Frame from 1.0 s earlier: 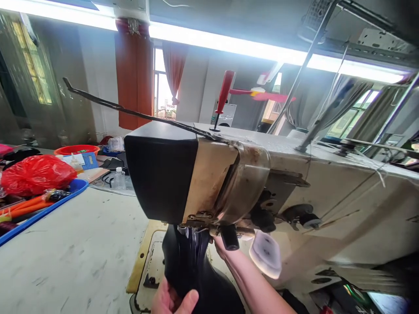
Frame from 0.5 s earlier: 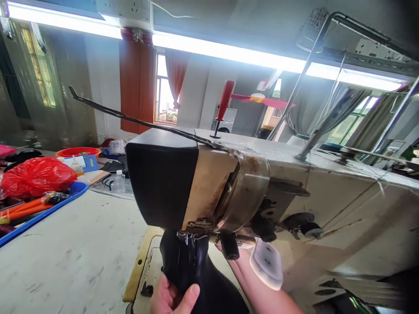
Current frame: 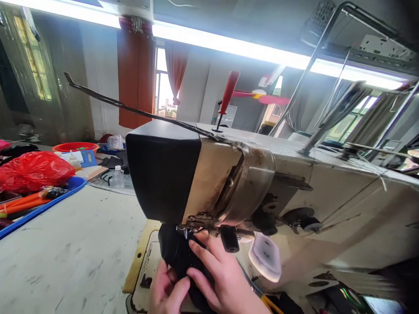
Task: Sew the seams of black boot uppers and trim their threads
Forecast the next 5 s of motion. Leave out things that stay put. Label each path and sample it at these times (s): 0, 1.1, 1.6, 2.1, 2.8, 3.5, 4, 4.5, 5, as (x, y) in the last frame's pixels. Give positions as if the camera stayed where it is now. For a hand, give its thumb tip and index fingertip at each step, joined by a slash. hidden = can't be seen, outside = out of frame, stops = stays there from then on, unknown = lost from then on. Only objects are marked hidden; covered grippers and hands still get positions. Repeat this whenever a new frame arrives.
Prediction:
black leather boot upper: (187, 262) (193, 265) (200, 266) (197, 272) (184, 274) (184, 281) (190, 280) (77, 182) outside
right hand: (193, 272)/(190, 246) (200, 246)/(191, 237) unknown

